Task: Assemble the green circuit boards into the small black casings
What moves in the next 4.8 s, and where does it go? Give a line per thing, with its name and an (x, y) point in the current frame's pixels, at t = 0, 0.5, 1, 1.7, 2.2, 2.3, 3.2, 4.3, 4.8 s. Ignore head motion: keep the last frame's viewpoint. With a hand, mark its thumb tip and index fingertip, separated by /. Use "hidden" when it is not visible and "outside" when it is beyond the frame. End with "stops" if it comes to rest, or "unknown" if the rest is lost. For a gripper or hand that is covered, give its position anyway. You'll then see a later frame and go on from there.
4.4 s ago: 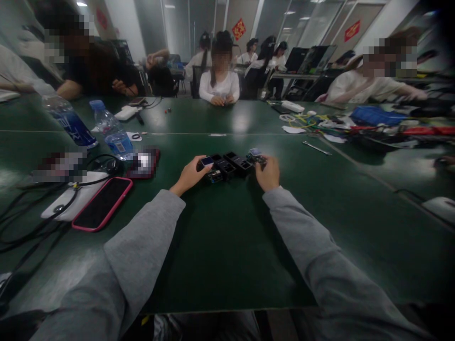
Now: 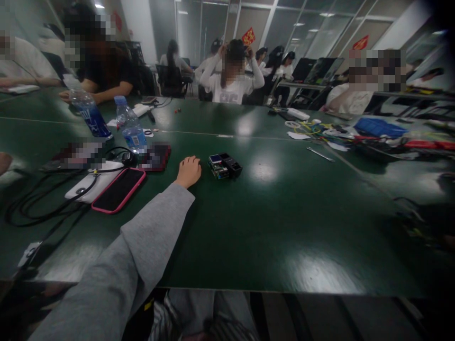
small black casing: hidden hidden (361, 196) (224, 150) stops
small black casing: (231, 165) (231, 165) (231, 165) (231, 165) (233, 168) (234, 168) (233, 165) (239, 164) (241, 166)

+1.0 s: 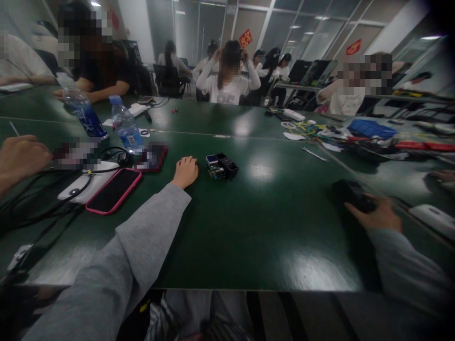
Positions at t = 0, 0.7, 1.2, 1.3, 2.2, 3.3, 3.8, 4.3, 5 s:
small black casing: (353, 195) (221, 150) stops
small black casing: (227, 165) (227, 165) (229, 168) (230, 168) (230, 165) (235, 164) (238, 166) hidden hidden
right hand: (330, 194)/(351, 189) (245, 154)/(241, 144) (230, 177)/(229, 162) (231, 177)/(231, 163) (232, 171)/(233, 160) (241, 164)/(241, 162) (238, 168)/(245, 160) unknown

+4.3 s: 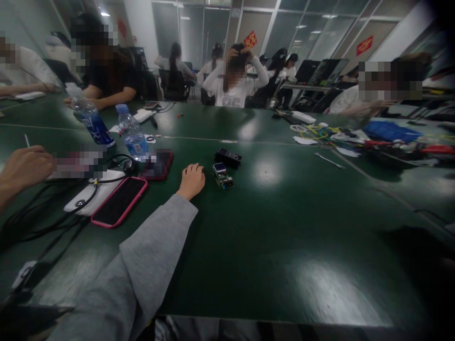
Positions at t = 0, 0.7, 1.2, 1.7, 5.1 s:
green circuit board with small screen: (222, 175) (222, 175) (240, 186) (259, 195) hidden

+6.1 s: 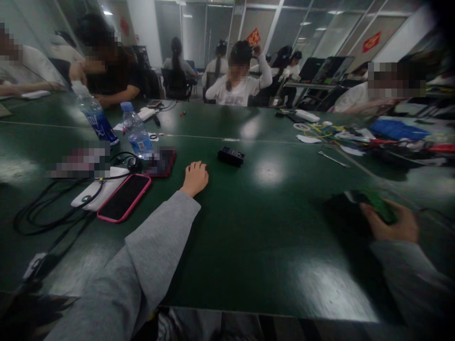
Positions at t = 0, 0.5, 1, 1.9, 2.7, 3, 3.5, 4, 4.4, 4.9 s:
green circuit board with small screen: (373, 204) (248, 180) (249, 184) (249, 188) (240, 193) (236, 187) hidden hidden hidden hidden
small black casing: (350, 210) (238, 191) (241, 193) (239, 198) (239, 198) (234, 190) (231, 181) (234, 178) (237, 178) (239, 178)
right hand: (356, 199)/(374, 201) (245, 184)/(249, 174) (248, 188)/(249, 177) (248, 193)/(244, 180) (252, 194)/(248, 175) (237, 198)/(234, 180) (241, 176)/(236, 174) (243, 176)/(240, 174) (249, 173)/(243, 178) (176, 207)/(169, 192)

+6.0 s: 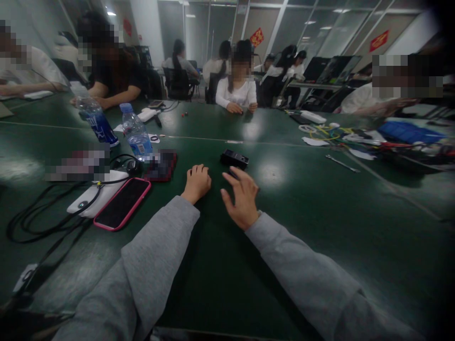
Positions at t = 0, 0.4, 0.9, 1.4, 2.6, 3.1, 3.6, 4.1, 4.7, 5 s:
small black casing: (235, 159) (235, 159) (235, 159) (235, 159) (235, 159) (235, 159) (235, 159) (233, 160) (238, 173) (240, 175)
small black casing: (243, 183) (243, 183) (243, 183) (243, 183) (241, 183) (227, 186) (218, 182) (216, 181) (209, 179) (209, 179)
left hand: (208, 175)/(208, 169) (208, 175)/(208, 169) (208, 175)/(209, 169) (208, 175)/(209, 169) (207, 169)/(207, 170) (220, 171)/(208, 182) (218, 169)/(206, 180) (216, 168)/(204, 178) (208, 165)/(195, 174) (208, 164)/(194, 173)
right hand: (219, 191)/(218, 175) (114, 223)/(121, 200) (120, 223)/(121, 197) (226, 195)/(227, 182) (241, 186)/(246, 173) (229, 196)/(232, 175) (231, 177)/(235, 162) (238, 166)/(242, 154) (237, 179)/(247, 177) (238, 181)/(249, 172)

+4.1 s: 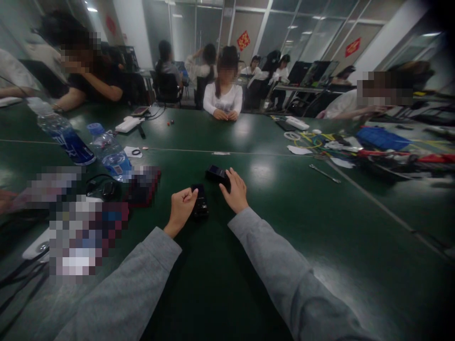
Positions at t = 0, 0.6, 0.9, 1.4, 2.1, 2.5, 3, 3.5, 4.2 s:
small black casing: (218, 177) (223, 193) (225, 195) (218, 195) (211, 194) (214, 194) (219, 193) (242, 182) (234, 185)
small black casing: (200, 202) (193, 198) (193, 198) (197, 196) (198, 194) (202, 194) (204, 193) (172, 182) (189, 184)
left hand: (198, 191)/(185, 203) (191, 187)/(176, 198) (190, 187)/(176, 197) (194, 185)/(179, 195) (195, 183)/(183, 194) (209, 193)/(205, 186) (209, 198)/(211, 182) (182, 188)/(184, 175) (210, 207)/(212, 192)
right hand: (223, 184)/(226, 171) (222, 201)/(231, 198) (222, 203)/(232, 193) (212, 206)/(223, 186) (206, 210)/(211, 188) (211, 208)/(214, 187) (218, 202)/(221, 185) (240, 193)/(249, 177) (218, 202)/(215, 185)

